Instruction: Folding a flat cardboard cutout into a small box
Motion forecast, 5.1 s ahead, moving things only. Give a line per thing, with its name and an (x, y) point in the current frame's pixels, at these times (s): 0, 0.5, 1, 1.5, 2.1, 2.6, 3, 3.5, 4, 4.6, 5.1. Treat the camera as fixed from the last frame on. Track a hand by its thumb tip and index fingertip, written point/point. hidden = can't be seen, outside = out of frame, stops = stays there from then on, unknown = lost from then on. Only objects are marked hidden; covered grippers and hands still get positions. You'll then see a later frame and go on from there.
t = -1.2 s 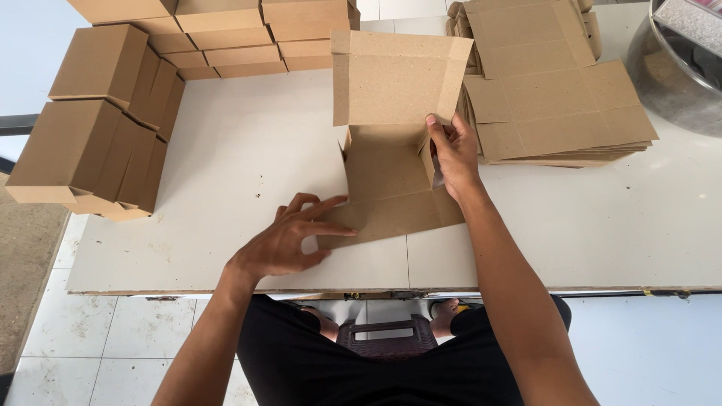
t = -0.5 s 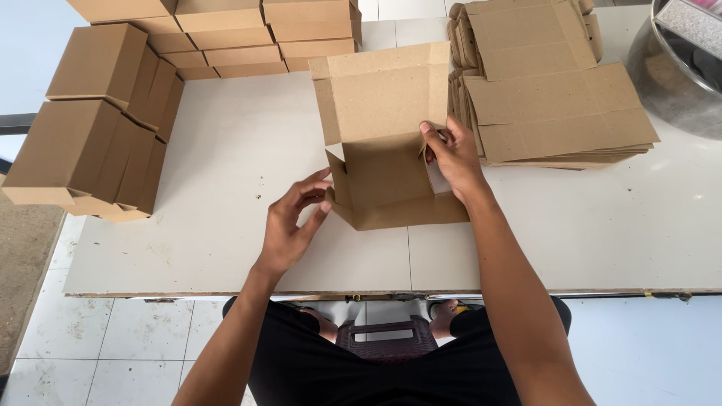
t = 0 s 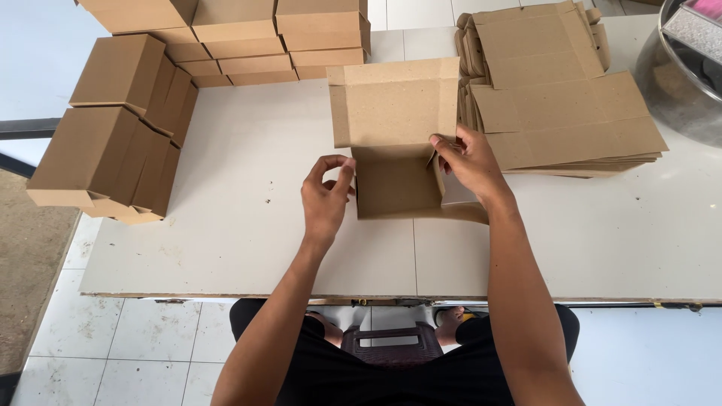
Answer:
brown cardboard box with hinged lid: (396, 152) (397, 151) (398, 145) (379, 131) (369, 124) (373, 127) (375, 131) (379, 138) (378, 155) (376, 146) (377, 139)
left hand: (350, 160)/(351, 164) (382, 191)/(352, 158) (370, 156)/(353, 139) (342, 130)/(342, 125) (338, 124)/(342, 125) (342, 128)/(345, 127) (342, 130)/(345, 129) (341, 130)/(353, 124) (317, 143)/(352, 112) (343, 165)/(334, 116) (336, 145)/(326, 114)
right hand: (438, 144)/(437, 143) (440, 143)/(438, 144) (444, 142)/(443, 145) (445, 129)/(449, 101) (427, 170)/(422, 129) (420, 152)/(440, 117) (414, 151)/(422, 131) (407, 145)/(446, 102) (441, 148)/(426, 127) (416, 146)/(425, 128) (409, 145)/(427, 132)

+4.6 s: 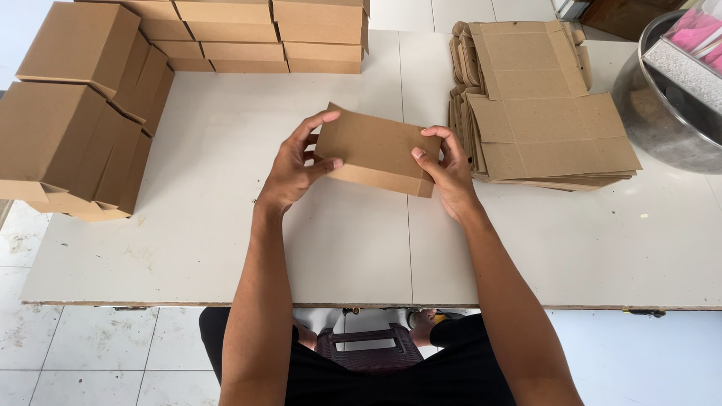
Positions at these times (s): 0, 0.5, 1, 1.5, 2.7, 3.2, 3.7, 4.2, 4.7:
brown cardboard box with hinged lid: (378, 150) (378, 142) (384, 139) (387, 136) (375, 135) (375, 144) (374, 159) stops
left hand: (344, 168)/(338, 116) (334, 146)/(326, 113) (332, 138)/(329, 119) (388, 177)/(359, 117) (335, 142)/(339, 123) (339, 161)/(332, 130) (345, 193)/(344, 128) (345, 190)/(346, 127) (346, 187)/(350, 130)
right hand: (417, 152)/(426, 134) (411, 150)/(429, 138) (415, 149)/(435, 139) (409, 152)/(429, 141) (393, 174)/(407, 130) (401, 182)/(406, 138) (402, 199)/(398, 141) (403, 191)/(398, 137) (405, 197)/(401, 152)

